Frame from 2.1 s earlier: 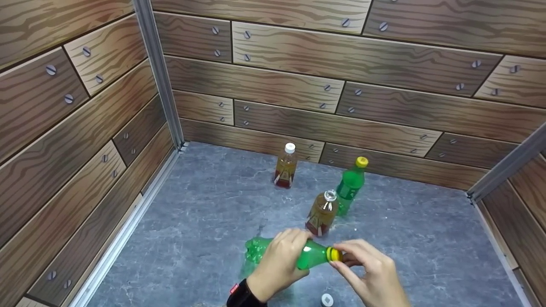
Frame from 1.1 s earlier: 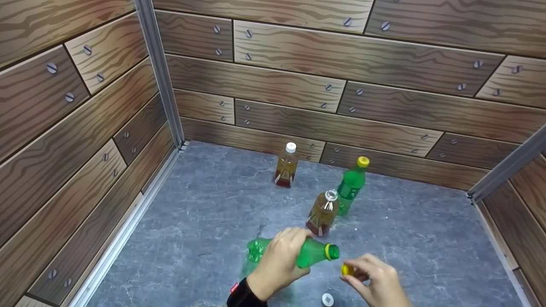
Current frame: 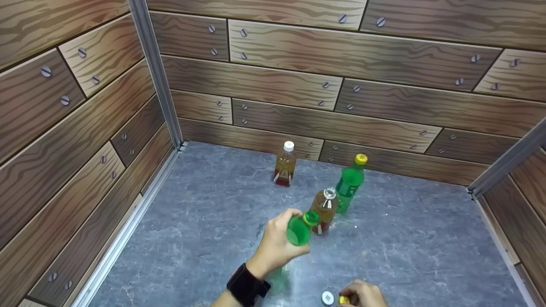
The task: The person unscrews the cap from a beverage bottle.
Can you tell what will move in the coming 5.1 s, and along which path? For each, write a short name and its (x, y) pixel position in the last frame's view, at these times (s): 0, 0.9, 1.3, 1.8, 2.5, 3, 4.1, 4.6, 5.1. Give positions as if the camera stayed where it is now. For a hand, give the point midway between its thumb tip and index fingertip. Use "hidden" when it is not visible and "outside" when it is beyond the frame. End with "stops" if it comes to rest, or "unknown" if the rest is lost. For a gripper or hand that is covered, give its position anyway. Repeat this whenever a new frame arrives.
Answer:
green plastic soda bottle: (293, 238) (301, 191) stops
clear bottle of amber tea: (285, 165) (285, 165) (285, 165) (285, 165) (285, 165) (285, 164) (262, 194) (297, 245) (310, 256)
white bottle cap: (288, 146) (288, 146) (288, 146) (288, 146) (288, 146) (288, 146) (267, 172) (312, 233) (339, 253)
left hand: (314, 233) (317, 185) (318, 183) (318, 180) (289, 162) (293, 157) (278, 187) (312, 237) (333, 255)

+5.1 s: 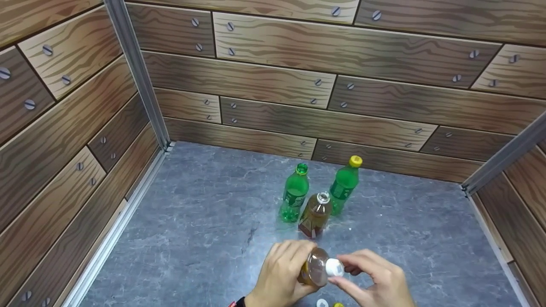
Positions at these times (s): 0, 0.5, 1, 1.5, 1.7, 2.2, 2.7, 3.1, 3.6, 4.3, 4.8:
white bottle cap: (334, 268) (336, 269) (336, 272) (338, 275) (339, 272) (339, 272) (339, 276) (341, 280) (340, 273) (340, 283) (343, 278)
right hand: (339, 270) (339, 272) (339, 275) (343, 277) (344, 271) (342, 273) (341, 278) (343, 280) (342, 272) (341, 282) (347, 274)

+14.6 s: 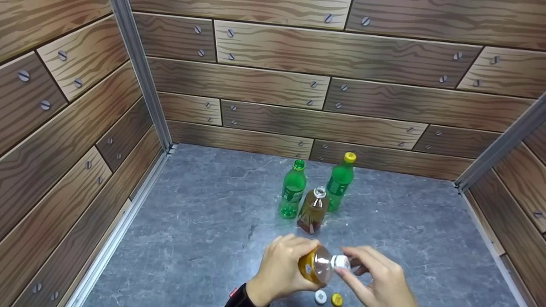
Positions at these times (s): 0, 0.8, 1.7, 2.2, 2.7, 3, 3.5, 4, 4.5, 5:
clear bottle of amber tea: (303, 261) (302, 263) (300, 263) (298, 260) (284, 242) (270, 218) (266, 200) stops
white bottle cap: (341, 263) (339, 268) (338, 265) (342, 263) (306, 293) (295, 303) stops
left hand: (331, 266) (328, 266) (327, 265) (324, 261) (303, 236) (286, 213) (280, 196) (280, 195) (278, 195) (270, 211)
right hand: (343, 262) (342, 271) (340, 267) (341, 265) (305, 290) (299, 302) (296, 306) (294, 305) (295, 301) (338, 248)

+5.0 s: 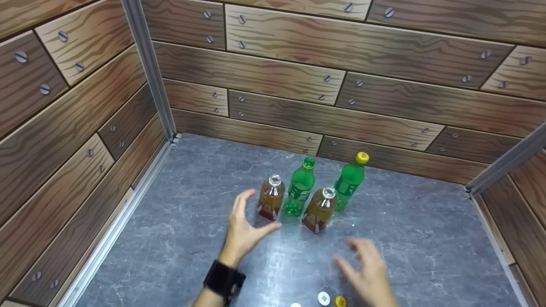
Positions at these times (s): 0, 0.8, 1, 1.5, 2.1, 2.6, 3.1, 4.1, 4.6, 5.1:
green plastic soda bottle: (350, 182) (350, 182) (349, 182) (360, 209) (319, 252) (303, 249) (300, 249) (304, 261) (304, 256) (305, 261)
yellow bottle cap: (363, 158) (363, 158) (363, 158) (384, 182) (351, 237) (347, 237) (347, 239) (352, 263) (354, 253) (355, 263)
left hand: (276, 209) (314, 270) (315, 270) (322, 257) (338, 249) (321, 246) (319, 245) (323, 259) (324, 255) (325, 259)
right hand: (344, 250) (359, 176) (354, 177) (367, 202) (326, 248) (358, 238) (352, 238) (359, 261) (357, 252) (355, 261)

